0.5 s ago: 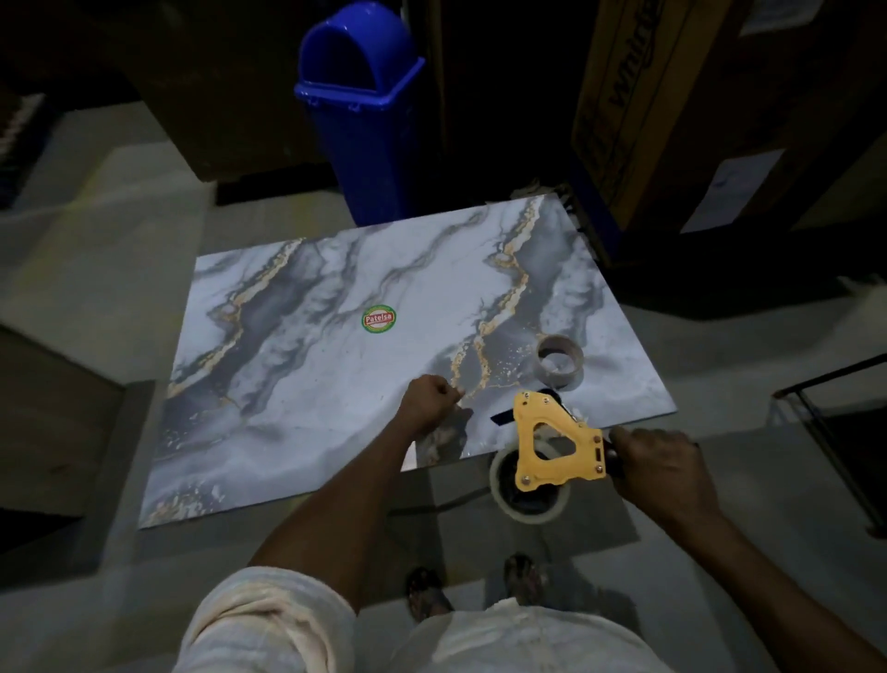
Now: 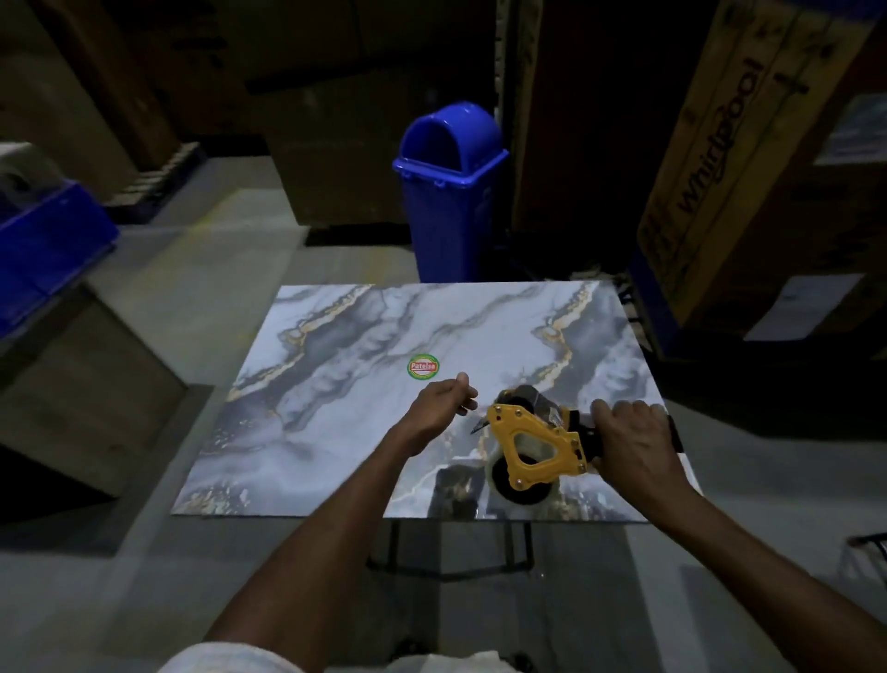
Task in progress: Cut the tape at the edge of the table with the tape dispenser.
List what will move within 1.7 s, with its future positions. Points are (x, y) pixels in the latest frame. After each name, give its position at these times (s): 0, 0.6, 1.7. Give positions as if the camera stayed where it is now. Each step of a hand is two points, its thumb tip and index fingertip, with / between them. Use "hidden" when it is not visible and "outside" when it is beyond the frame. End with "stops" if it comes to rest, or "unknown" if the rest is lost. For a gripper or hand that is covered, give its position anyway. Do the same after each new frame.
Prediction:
yellow tape dispenser with tape roll: (535, 445) (478, 357) (434, 337)
left hand: (464, 374)/(475, 400) (462, 357)/(445, 309) (375, 344)/(380, 307)
right hand: (618, 465)/(611, 432) (560, 375)/(548, 362) (445, 376)/(451, 372)

